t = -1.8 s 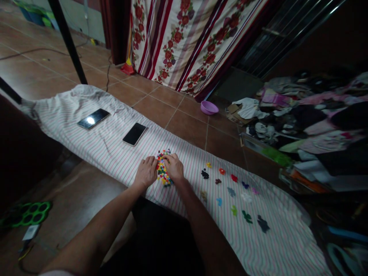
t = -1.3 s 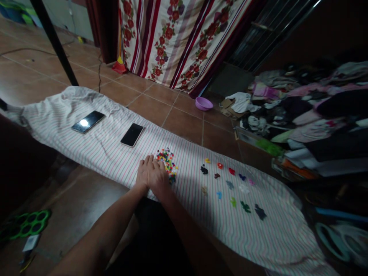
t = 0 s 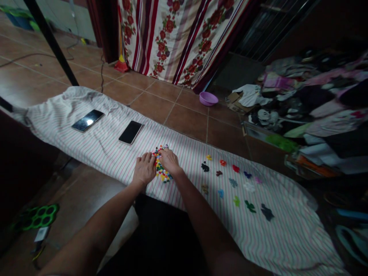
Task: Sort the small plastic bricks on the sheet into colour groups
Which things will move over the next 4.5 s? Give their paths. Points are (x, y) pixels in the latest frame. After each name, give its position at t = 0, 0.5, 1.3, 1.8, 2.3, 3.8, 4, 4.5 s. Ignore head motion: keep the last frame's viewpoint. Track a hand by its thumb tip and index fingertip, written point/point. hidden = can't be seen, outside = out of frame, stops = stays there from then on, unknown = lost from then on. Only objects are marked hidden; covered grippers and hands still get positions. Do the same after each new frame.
small grey brick: hidden (162, 154) (168, 157) (173, 160) (179, 166) hidden (232, 193) (230, 188)
right hand: (161, 157)/(158, 154) (163, 156)/(160, 153) (169, 159)/(167, 157) (175, 163)/(171, 160) (181, 167)/(180, 163) unknown

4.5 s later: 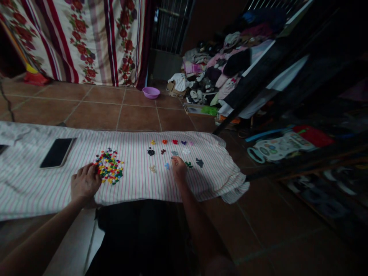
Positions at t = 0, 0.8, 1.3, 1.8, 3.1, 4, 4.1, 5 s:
small grey brick: (172, 158) (177, 156) (200, 165) (200, 165) hidden hidden hidden hidden
right hand: (174, 160)/(172, 158) (179, 159)/(177, 156) (202, 168)/(200, 165) (203, 170)/(201, 165) (126, 171)/(122, 170) (105, 156)/(101, 155) (103, 156)/(100, 156) (101, 156)/(101, 157)

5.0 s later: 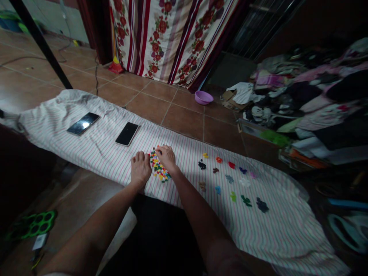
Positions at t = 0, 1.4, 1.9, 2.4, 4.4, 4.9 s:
small grey brick: (156, 151) (196, 168) (268, 214) (267, 211) hidden hidden
right hand: (157, 151)/(155, 152) (197, 169)/(197, 167) (269, 219)/(268, 214) (270, 218)/(269, 211) (260, 264)/(250, 243) (226, 214)/(224, 203)

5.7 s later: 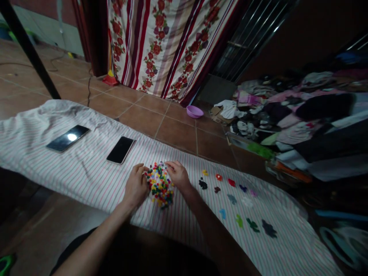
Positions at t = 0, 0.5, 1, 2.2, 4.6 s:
small light grey brick: hidden hidden (172, 178) (239, 192) hidden
left hand: (144, 175)/(150, 171) (145, 171)/(150, 172) (148, 168)/(149, 168) (150, 169)/(148, 171) (153, 166)/(156, 160)
right hand: (169, 169)/(164, 165) (162, 165)/(158, 165) (175, 178)/(172, 177) (241, 194)/(237, 188) (182, 172)/(175, 167)

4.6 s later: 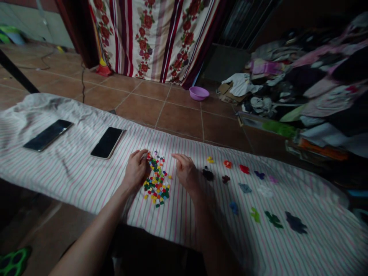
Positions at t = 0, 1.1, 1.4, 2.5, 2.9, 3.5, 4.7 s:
small grey brick: (156, 153) hidden hidden hidden (168, 155) (184, 161) (232, 177)
left hand: (144, 157)/(149, 150) (149, 156)/(151, 147) (149, 156)/(151, 148) (147, 156)/(152, 150) (144, 157)/(150, 155) (142, 157)/(147, 156) (151, 160)/(153, 160)
right hand: (179, 161)/(171, 155) (158, 158)/(154, 152) (157, 158)/(154, 153) (156, 156)/(150, 153) (169, 155)/(167, 154) (186, 164)/(182, 157) (237, 182)/(233, 176)

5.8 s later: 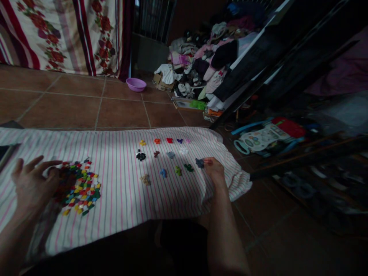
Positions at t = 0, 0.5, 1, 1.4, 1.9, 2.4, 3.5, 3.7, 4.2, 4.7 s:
small dark grey brick: hidden hidden hidden hidden hidden (84, 159) (115, 153) (134, 149) (192, 146) (203, 158)
left hand: (58, 167)/(63, 169) (50, 167)/(57, 167) (55, 169)/(67, 164) (45, 173)/(57, 169) (41, 172)/(54, 168) (41, 173)/(53, 170) (48, 172)/(58, 172) (52, 172)/(59, 172) (53, 172)/(60, 173) (56, 170)/(63, 171)
right hand: (206, 164)/(203, 161) (202, 157)/(200, 154) (139, 152)/(135, 151) (95, 163)/(83, 161) (89, 160)/(83, 162) (87, 160)/(81, 160) (114, 152)/(118, 149) (134, 147)/(136, 144) (191, 146)/(192, 142) (206, 158)/(203, 156)

